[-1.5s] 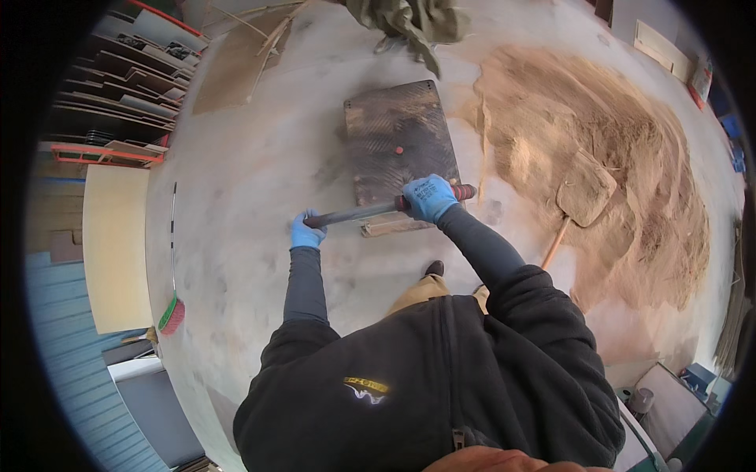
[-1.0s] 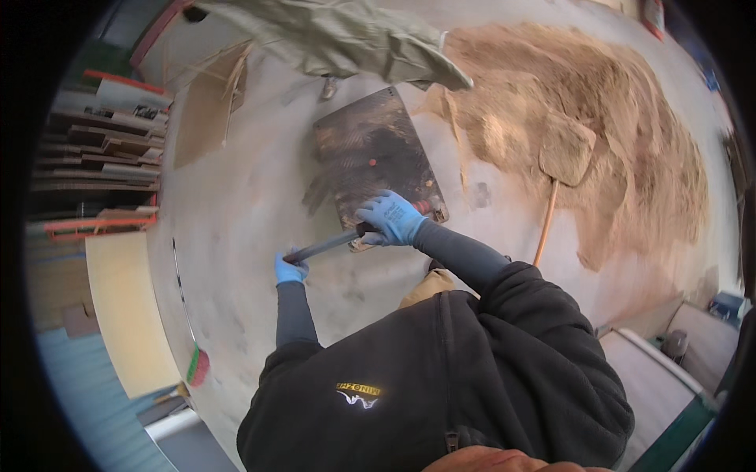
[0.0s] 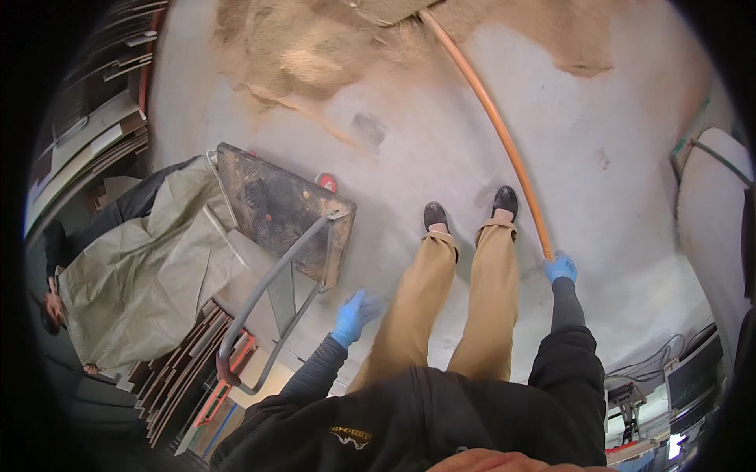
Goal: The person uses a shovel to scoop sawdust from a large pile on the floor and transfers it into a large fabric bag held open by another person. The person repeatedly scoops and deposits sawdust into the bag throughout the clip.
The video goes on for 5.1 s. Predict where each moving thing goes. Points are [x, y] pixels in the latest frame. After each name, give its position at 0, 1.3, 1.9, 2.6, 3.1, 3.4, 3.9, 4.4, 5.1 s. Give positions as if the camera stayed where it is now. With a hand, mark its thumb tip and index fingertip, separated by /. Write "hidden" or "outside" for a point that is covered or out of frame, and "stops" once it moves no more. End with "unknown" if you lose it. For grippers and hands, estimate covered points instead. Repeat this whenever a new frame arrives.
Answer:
white scoop shovel with wooden handle: [478, 88] [482, 77] outside hidden hidden hidden hidden [64, 139] hidden
left hand: [362, 293]/[368, 291] [322, 283]/[336, 274] [186, 165]/[202, 159] [150, 186]/[160, 182] [115, 134]/[122, 130] [103, 115]/[108, 114] [112, 87]/[116, 88] [114, 66]/[121, 67] [92, 88]/[99, 105]
right hand: [549, 260]/[557, 258] [539, 333]/[547, 326] unknown

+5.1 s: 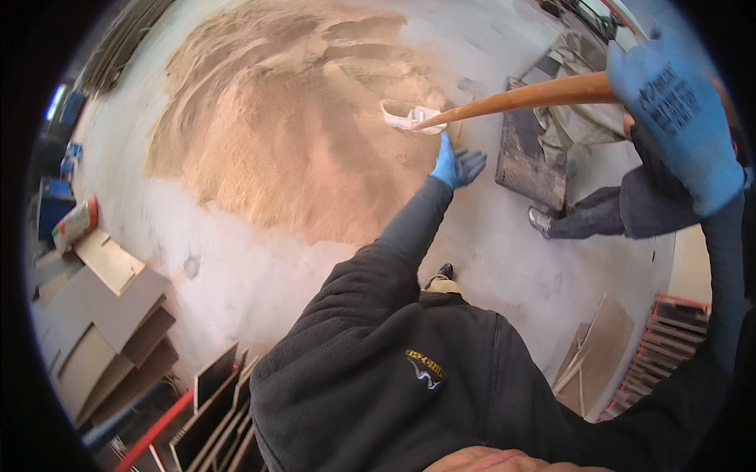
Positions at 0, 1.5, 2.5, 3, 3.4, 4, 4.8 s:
white scoop shovel with wooden handle: [502, 103] [491, 281] [550, 352] [514, 335] [482, 314] [449, 270] [390, 201]
left hand: [445, 134]/[469, 149] [480, 253]/[483, 262] [567, 351]/[565, 356] [514, 321]/[515, 325] [516, 328]/[516, 333] [488, 293]/[484, 298] [401, 211]/[403, 216]
right hand: [629, 87]/[614, 57] [561, 374]/[562, 370] [633, 414]/[636, 412] [597, 414]/[602, 409] [586, 412]/[586, 413] [566, 359]/[570, 355] [521, 329]/[531, 324]

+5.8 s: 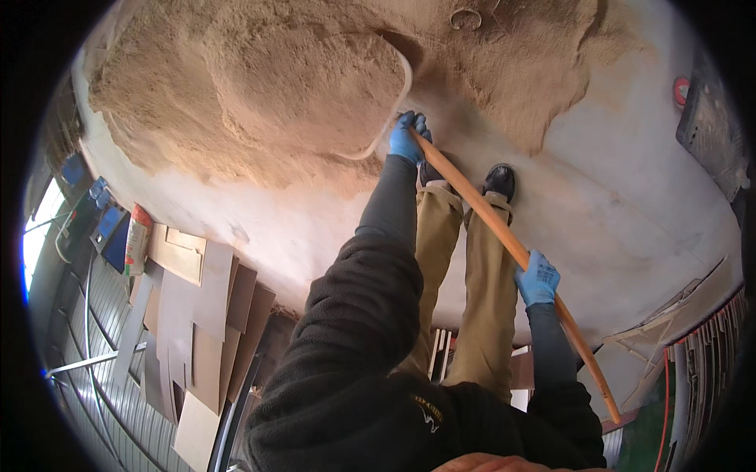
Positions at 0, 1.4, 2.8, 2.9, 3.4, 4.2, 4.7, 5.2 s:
white scoop shovel with wooden handle: [455, 177] [489, 298] hidden hidden hidden hidden hidden hidden
left hand: [409, 113]/[413, 114] [444, 135]/[449, 141] unknown
right hand: [523, 268]/[532, 259] [533, 408]/[547, 401] [677, 452]/[686, 441] [684, 446]/[691, 435] unknown

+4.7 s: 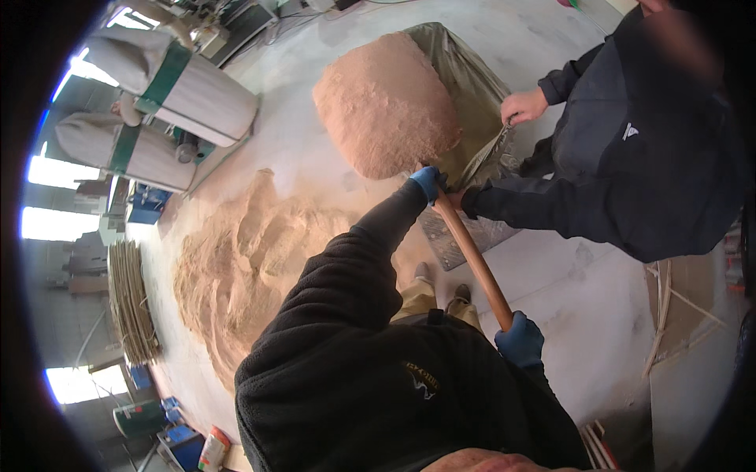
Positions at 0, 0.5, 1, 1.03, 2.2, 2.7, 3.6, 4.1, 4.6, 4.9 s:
white scoop shovel with wooden handle: [448, 212] [457, 216] [453, 210] [453, 209] [489, 422] [533, 440] [519, 406] [469, 398] [420, 370] [365, 345]
left hand: [440, 183]/[441, 184] [453, 188]/[453, 186] [452, 182]/[454, 178] [452, 181]/[453, 178] [473, 397]/[475, 397] [492, 411]/[495, 409] [535, 388]/[537, 388] [498, 380]/[501, 378] [465, 361]/[467, 362] [402, 344]/[402, 346]
right hand: [504, 330]/[514, 321] [473, 282]/[475, 288] [455, 264]/[452, 266] [456, 267]/[451, 270] [519, 444]/[522, 438] [614, 456]/[616, 454] [623, 465]/[629, 458] [560, 445]/[569, 441] [524, 414]/[527, 412] [461, 392]/[466, 389]

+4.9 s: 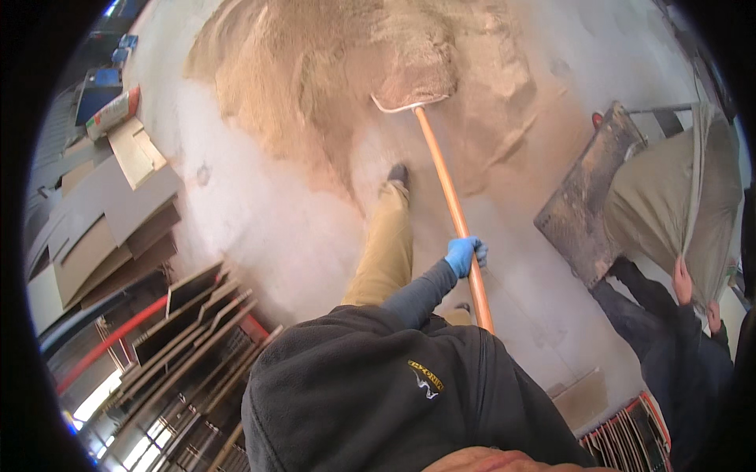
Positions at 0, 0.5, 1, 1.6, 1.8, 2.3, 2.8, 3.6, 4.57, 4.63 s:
white scoop shovel with wooden handle: [449, 191] [440, 157] [434, 159] [432, 159] [434, 163] [430, 170] [445, 167] [473, 175] [647, 289] [655, 294]
left hand: [482, 243]/[481, 245] [445, 168]/[443, 176] [424, 122]/[423, 128] [431, 122]/[431, 123] [433, 123]/[432, 124] [426, 120]/[428, 119] [447, 111]/[447, 111] [492, 115]/[491, 116] [649, 194]/[649, 194] [662, 207]/[662, 206]
right hand: [492, 371]/[494, 369] [484, 342]/[493, 339] [464, 279]/[472, 278] [462, 290]/[467, 290] [466, 299]/[472, 298] [458, 320]/[464, 319] [446, 342]/[454, 340] [413, 382]/[418, 384] [525, 462]/[527, 457] [530, 465]/[532, 461]

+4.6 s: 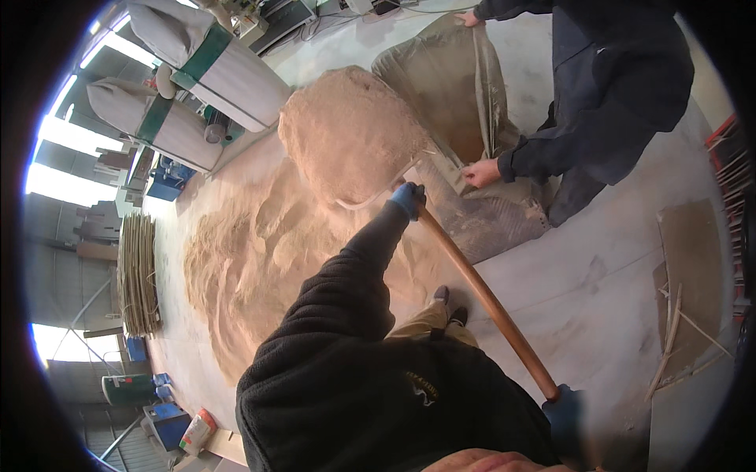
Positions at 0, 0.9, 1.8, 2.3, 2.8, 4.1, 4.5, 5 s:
white scoop shovel with wooden handle: [444, 240] [496, 197] [474, 215] [490, 301] [576, 363] [646, 347] [657, 343] [663, 324]
left hand: [421, 188]/[417, 191] [471, 167]/[468, 164] [440, 168]/[442, 169] [444, 258]/[450, 256] [501, 328]/[506, 328] [597, 334]/[600, 333] [604, 323]/[605, 322] [633, 305]/[632, 304]
right hand: [549, 406]/[556, 399] [577, 332]/[578, 333] [575, 369]/[572, 365] [587, 370]/[594, 362] [681, 376]/[682, 373] [715, 341]/[712, 329] unknown

